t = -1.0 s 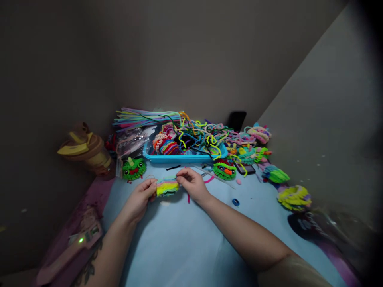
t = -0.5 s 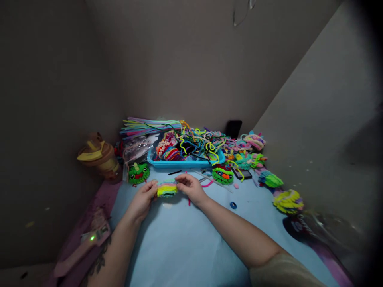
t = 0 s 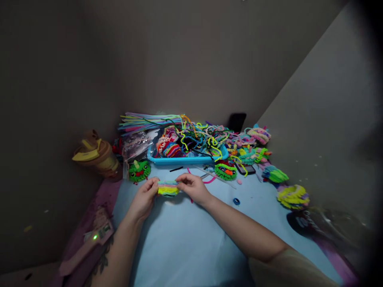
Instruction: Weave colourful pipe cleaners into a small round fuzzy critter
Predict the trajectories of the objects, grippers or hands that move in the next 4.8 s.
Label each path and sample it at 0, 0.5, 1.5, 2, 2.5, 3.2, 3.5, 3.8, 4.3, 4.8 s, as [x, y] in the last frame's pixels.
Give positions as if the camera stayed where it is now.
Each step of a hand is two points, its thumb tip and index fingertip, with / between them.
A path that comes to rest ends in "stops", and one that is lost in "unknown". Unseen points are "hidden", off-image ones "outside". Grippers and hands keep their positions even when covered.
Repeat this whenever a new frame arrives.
teal and lime pipe cleaner critter: [256, 155] [256, 155] [256, 155] [251, 152] [246, 155] [246, 159] [246, 159] [246, 159] [248, 159] [250, 158]
left hand: [162, 183]/[160, 187] [162, 183]/[159, 188] [166, 187]/[168, 190] [169, 191]/[172, 192] [169, 191]/[172, 192] [167, 188]/[170, 191] stops
right hand: [176, 186]/[176, 182] [178, 185]/[178, 187] [213, 156]/[208, 154] [248, 159]/[242, 155] [251, 156]/[246, 153] [170, 191]/[167, 189] [173, 189]/[173, 191] [176, 187]/[176, 190] [237, 148]/[230, 146] [254, 157]/[253, 158]

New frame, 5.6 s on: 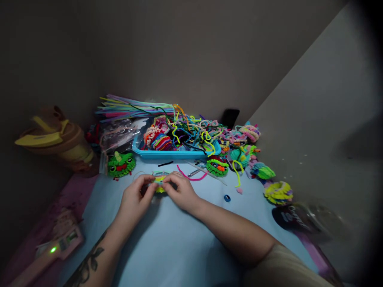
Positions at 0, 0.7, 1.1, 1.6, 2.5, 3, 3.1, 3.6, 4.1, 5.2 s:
yellow and pastel woven pipe cleaner body: [160, 183] [166, 180] [165, 187] [166, 186] [165, 191] [163, 183] [164, 179] [165, 175] [161, 177] [162, 178]
left hand: [156, 184]/[156, 182] [152, 182]/[151, 183] [150, 182]/[149, 187] [155, 184]/[155, 186] [158, 189]/[153, 194] [152, 183]/[151, 182] [153, 184]/[153, 185] [156, 186]/[158, 181] [154, 181]/[148, 180] [156, 184]/[156, 181]
right hand: [163, 184]/[162, 187] [171, 177]/[173, 179] [175, 181]/[173, 182] [172, 181]/[172, 182] [171, 180]/[166, 178] [166, 183]/[168, 186] [168, 180]/[169, 183] [169, 181]/[169, 184] [165, 187]/[166, 190] [164, 190]/[165, 192]

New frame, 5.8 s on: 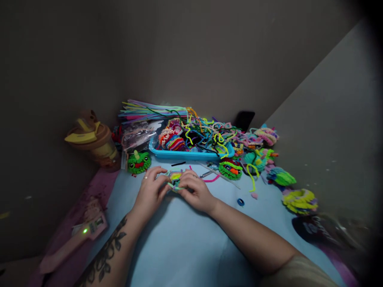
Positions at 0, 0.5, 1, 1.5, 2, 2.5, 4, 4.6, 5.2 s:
left hand: [169, 184]/[171, 183] [177, 192]/[179, 193] [178, 193]/[181, 194] [182, 192]/[182, 190] [176, 183]/[173, 186] [172, 183]/[171, 182] [175, 191]/[178, 191] [175, 187]/[176, 187] [178, 191]/[178, 193]
right hand: [179, 190]/[178, 191] [178, 188]/[172, 185] [179, 186]/[179, 187] [183, 175]/[183, 178] [182, 178]/[183, 179] [182, 182]/[184, 176] [181, 181]/[188, 181] [181, 183]/[181, 186] [180, 181]/[182, 186]

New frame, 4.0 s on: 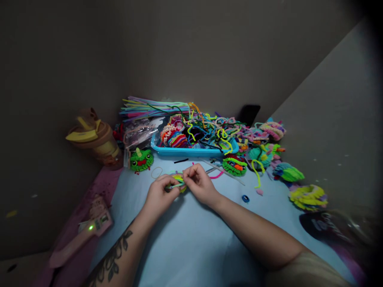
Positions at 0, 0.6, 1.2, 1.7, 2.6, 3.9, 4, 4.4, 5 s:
yellow and pastel woven pipe cleaner body: [178, 183] [178, 183] [178, 183] [178, 177] [177, 176] [182, 188] [182, 188] [183, 191] [185, 194]
left hand: [178, 188]/[181, 187] [178, 184]/[179, 184] [181, 188]/[181, 189] [181, 186]/[183, 183] [175, 178]/[171, 180] [177, 181]/[178, 185] [177, 182]/[180, 185] [179, 184]/[180, 185] [182, 188]/[184, 188]
right hand: [184, 178]/[191, 177] [184, 180]/[184, 183] [183, 178]/[185, 183] [181, 182]/[180, 186] [180, 178]/[181, 181] [182, 183]/[183, 181] [181, 185]/[183, 183] [181, 191]/[186, 189] [184, 194]/[189, 190]

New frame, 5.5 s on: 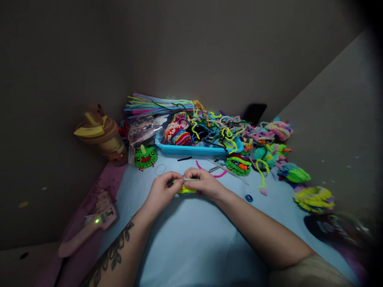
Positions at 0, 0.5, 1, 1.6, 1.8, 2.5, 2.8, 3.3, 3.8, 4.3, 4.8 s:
yellow and pastel woven pipe cleaner body: [187, 187] [187, 186] [189, 185] [188, 185] [188, 185] [189, 184] [188, 185] [188, 187] [189, 183] [186, 177] [184, 181]
left hand: [183, 181]/[184, 182] [182, 180]/[184, 181] [184, 182]/[186, 180] [182, 180]/[183, 181] [183, 181]/[185, 182] [185, 181]/[186, 183] [184, 181]/[182, 186] [186, 184]/[184, 185] [184, 180]/[182, 184] [179, 178]/[177, 178] [185, 182]/[183, 180]
right hand: [184, 184]/[188, 184] [187, 182]/[190, 182] [187, 182]/[191, 182] [188, 182]/[191, 182] [188, 182]/[191, 182] [187, 180]/[191, 180] [187, 180]/[191, 180] [186, 184]/[191, 184] [190, 174]/[188, 174] [195, 171]/[194, 164] [190, 177]/[185, 178]

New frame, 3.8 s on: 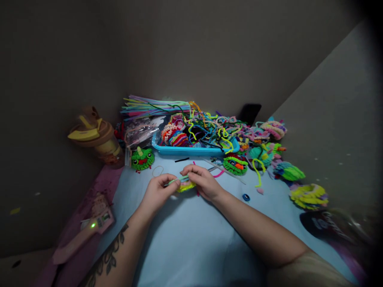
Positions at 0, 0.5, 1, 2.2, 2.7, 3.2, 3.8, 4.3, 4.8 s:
yellow and pastel woven pipe cleaner body: [186, 184] [182, 178] [181, 182] [177, 180] [177, 172] [174, 175] [173, 174] stops
bent neon yellow pipe cleaner: [191, 132] [191, 132] [191, 132] [191, 132] [191, 132] [191, 132] [189, 95] [165, 120] [165, 120]
left hand: [181, 181]/[179, 185] [176, 180]/[174, 179] [182, 184]/[179, 182] [175, 177]/[172, 181] [174, 174]/[171, 179] [174, 178]/[173, 183] stops
right hand: [187, 175]/[185, 176] [192, 172]/[190, 165] [186, 178]/[182, 179] [184, 177]/[182, 171] [196, 160]/[193, 157] [202, 131]/[199, 131] [198, 100]/[194, 102] [233, 106]/[232, 107] [239, 82]/[237, 87]

